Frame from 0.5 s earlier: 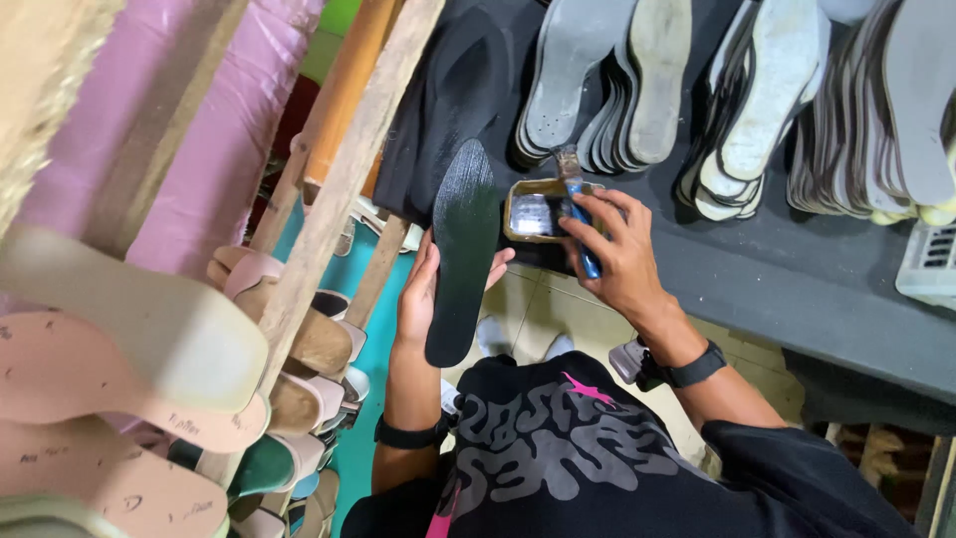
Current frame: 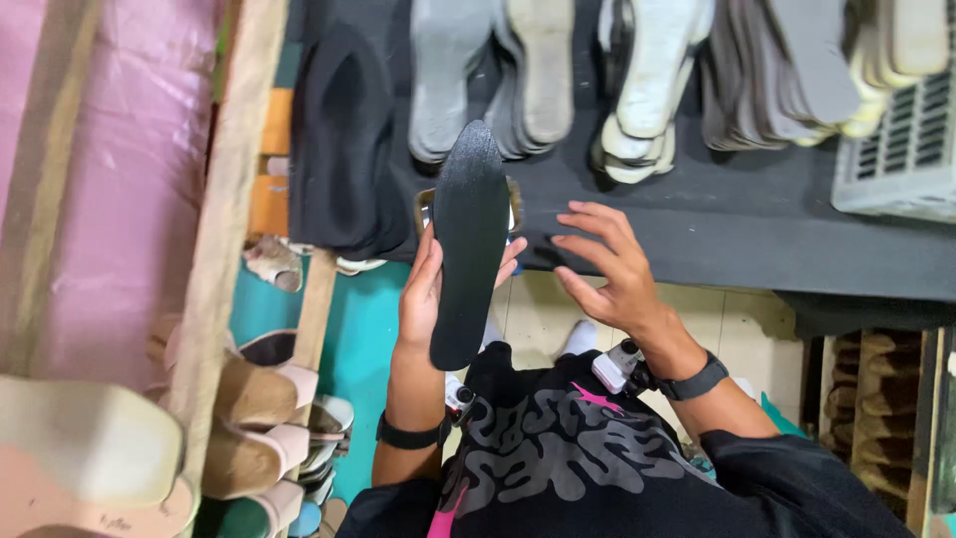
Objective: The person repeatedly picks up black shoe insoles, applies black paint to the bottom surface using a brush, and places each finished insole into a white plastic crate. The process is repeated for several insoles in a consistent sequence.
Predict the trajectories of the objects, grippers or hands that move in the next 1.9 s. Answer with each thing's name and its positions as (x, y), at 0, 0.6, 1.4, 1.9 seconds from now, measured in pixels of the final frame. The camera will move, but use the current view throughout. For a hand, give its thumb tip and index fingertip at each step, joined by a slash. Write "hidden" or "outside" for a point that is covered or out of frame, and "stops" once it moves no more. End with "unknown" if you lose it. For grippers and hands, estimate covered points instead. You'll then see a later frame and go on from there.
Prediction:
black shoe insole: (469, 244) (837, 251) outside outside
left hand: (433, 242)/(460, 205) (819, 231)/(836, 207) outside (874, 126)/(865, 120)
right hand: (559, 272)/(559, 242) (897, 288)/(924, 248) outside outside

